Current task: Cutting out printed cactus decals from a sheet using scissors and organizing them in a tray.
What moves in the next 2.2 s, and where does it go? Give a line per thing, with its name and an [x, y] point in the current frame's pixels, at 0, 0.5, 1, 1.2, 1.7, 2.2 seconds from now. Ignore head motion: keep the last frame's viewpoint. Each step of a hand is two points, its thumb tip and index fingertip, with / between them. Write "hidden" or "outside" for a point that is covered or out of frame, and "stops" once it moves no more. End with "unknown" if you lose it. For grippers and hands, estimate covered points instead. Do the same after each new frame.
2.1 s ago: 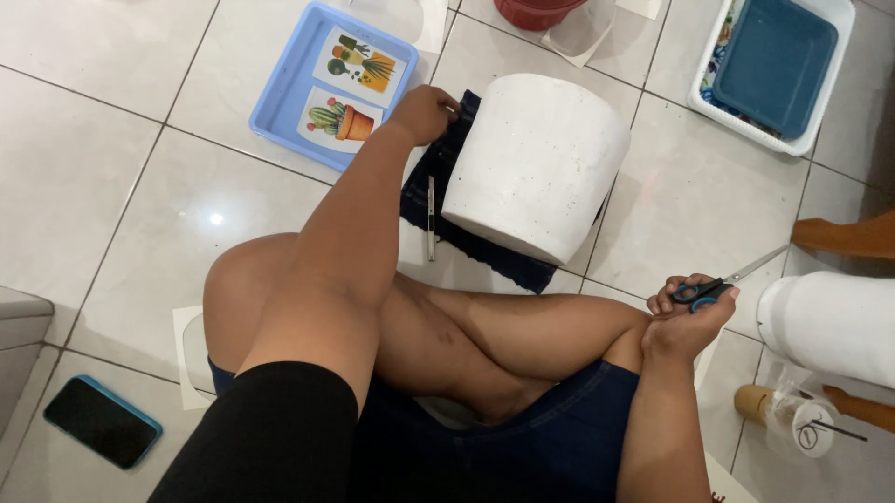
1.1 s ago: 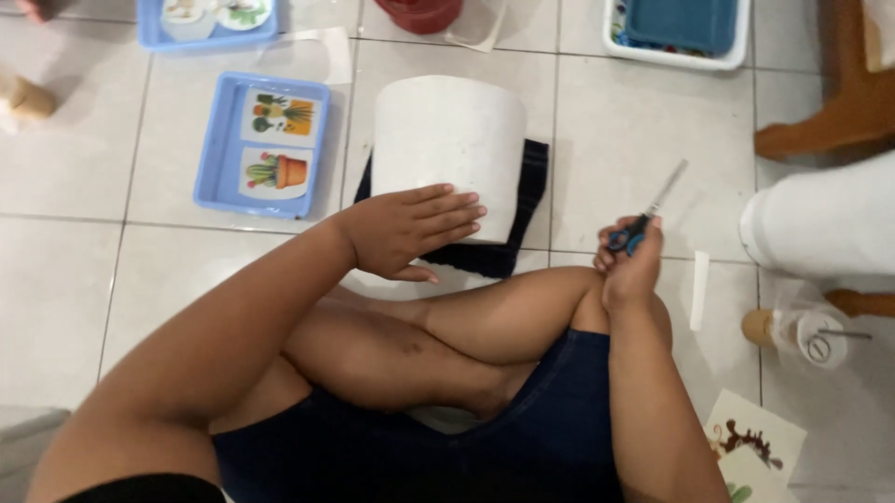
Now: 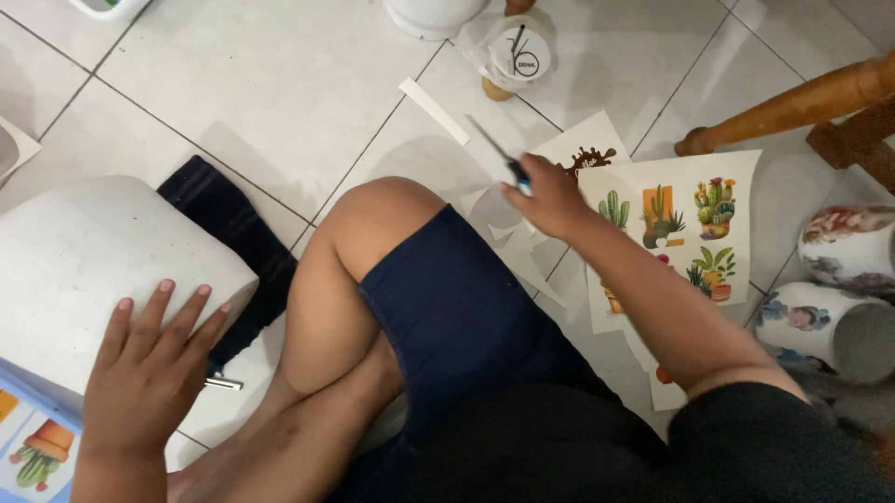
blue and black scissors: [509, 162] [470, 168] [459, 171] [445, 193] hidden hidden
wide plain white pot: [105, 272] [147, 281] [152, 274] [106, 281] [161, 264] [185, 245]
left hand: [199, 339]/[218, 305] [209, 323]/[186, 287] [209, 326]/[129, 265] [230, 334]/[168, 277] [160, 337]/[65, 289] outside
right hand: [499, 184]/[515, 182] [461, 191]/[485, 175] [429, 211]/[443, 202] [343, 261]/[369, 201] [304, 211]/[334, 190] [301, 214]/[337, 209]

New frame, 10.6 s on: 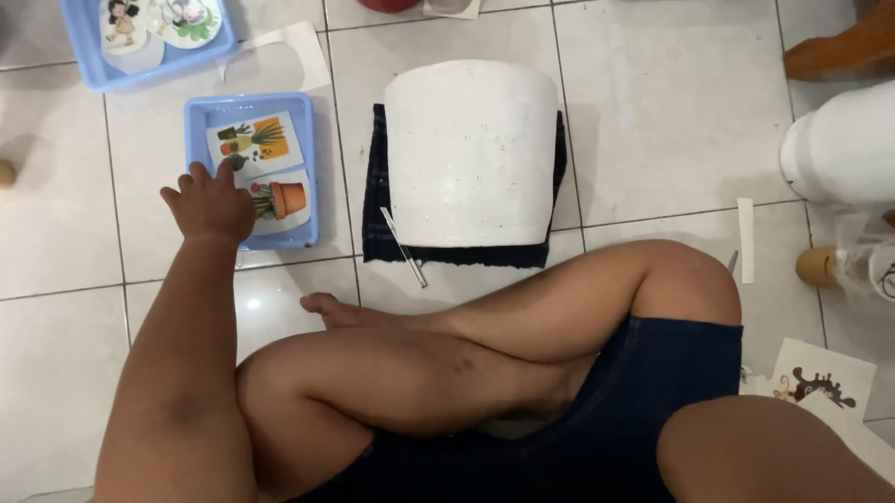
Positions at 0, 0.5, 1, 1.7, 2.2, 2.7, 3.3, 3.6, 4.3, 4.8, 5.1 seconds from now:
yellow and green cactus group decal: [255, 144] [262, 142] [267, 146] [258, 152] [259, 154] [255, 155] [258, 151] [259, 158] [274, 149] [274, 148] [268, 154]
left hand: [235, 189]/[230, 164] [242, 189]/[237, 167] [246, 199]/[240, 171] [231, 205]/[220, 175] [237, 204]/[228, 182] [226, 205]/[221, 174] [238, 202]/[226, 177] [239, 196]/[223, 194] [239, 176]/[259, 197] [248, 177]/[242, 171] [236, 181]/[228, 174]

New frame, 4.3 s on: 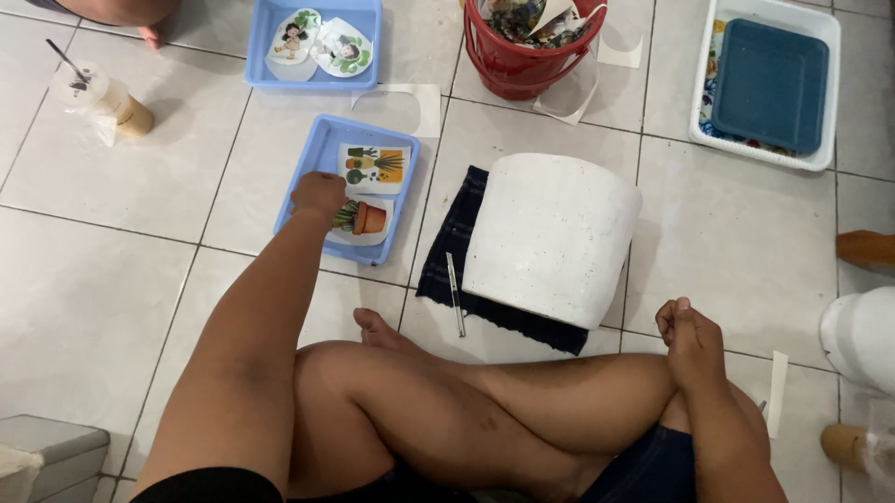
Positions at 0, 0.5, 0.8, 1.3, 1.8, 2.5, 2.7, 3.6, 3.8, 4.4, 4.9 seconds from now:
left hand: [337, 178]/[345, 201] [341, 182]/[337, 176] [334, 182]/[328, 174] [336, 191]/[329, 195] [335, 180]/[328, 182] [331, 182]/[315, 189] [334, 181]/[313, 189] [336, 173]/[332, 170] [332, 167]/[332, 165] [330, 176]/[328, 176] [325, 174]/[327, 174]

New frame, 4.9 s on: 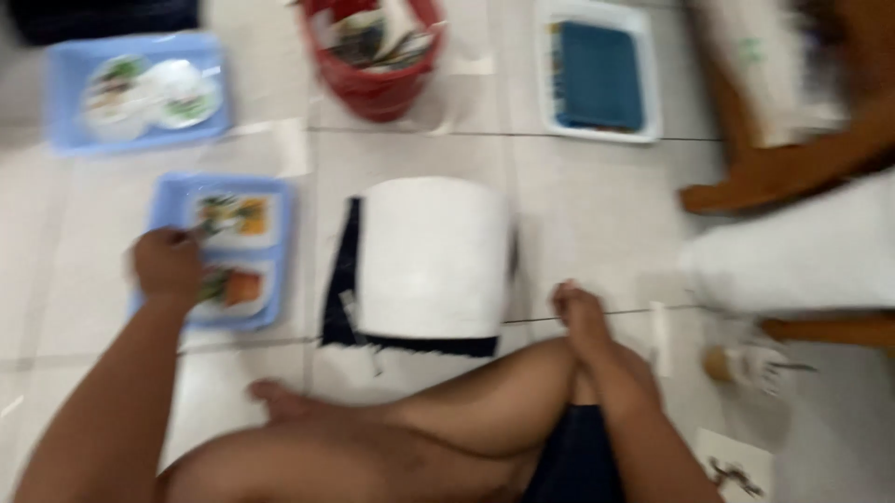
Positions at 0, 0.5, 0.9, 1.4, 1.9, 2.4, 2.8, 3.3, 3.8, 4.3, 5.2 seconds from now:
left hand: [185, 242]/[190, 240] [184, 233]/[181, 237] [186, 248]/[178, 253] [188, 239]/[189, 253] [178, 253]/[168, 261] [200, 242]/[193, 250] [198, 258]/[196, 239] [200, 237]/[191, 244] [197, 252]/[193, 242] [191, 227]/[186, 243] [190, 234]/[191, 238]

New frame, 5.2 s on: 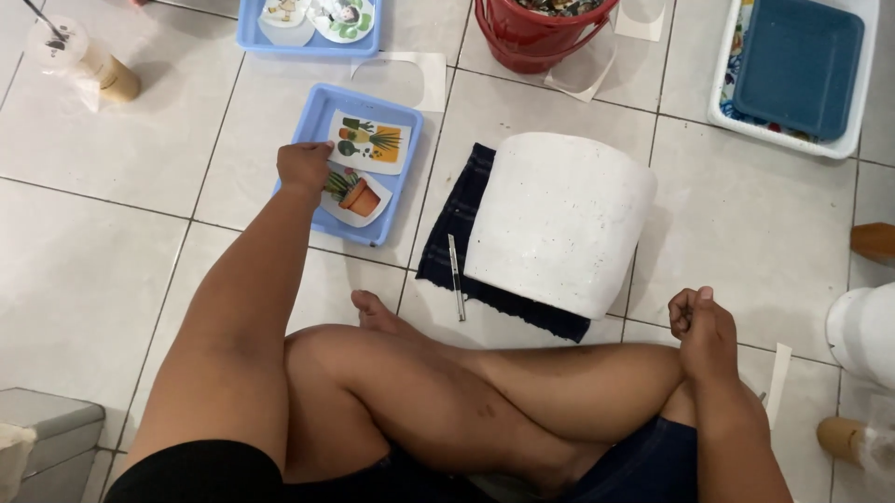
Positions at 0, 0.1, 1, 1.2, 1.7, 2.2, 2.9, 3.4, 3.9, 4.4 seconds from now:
left hand: [332, 142]/[330, 147] [333, 141]/[333, 147] [299, 175]/[302, 185] [324, 167]/[316, 170] [304, 168]/[311, 167] [379, 210]/[381, 172] [388, 185]/[394, 157] [372, 175]/[367, 137] [383, 170]/[374, 138] [340, 163]/[340, 115]

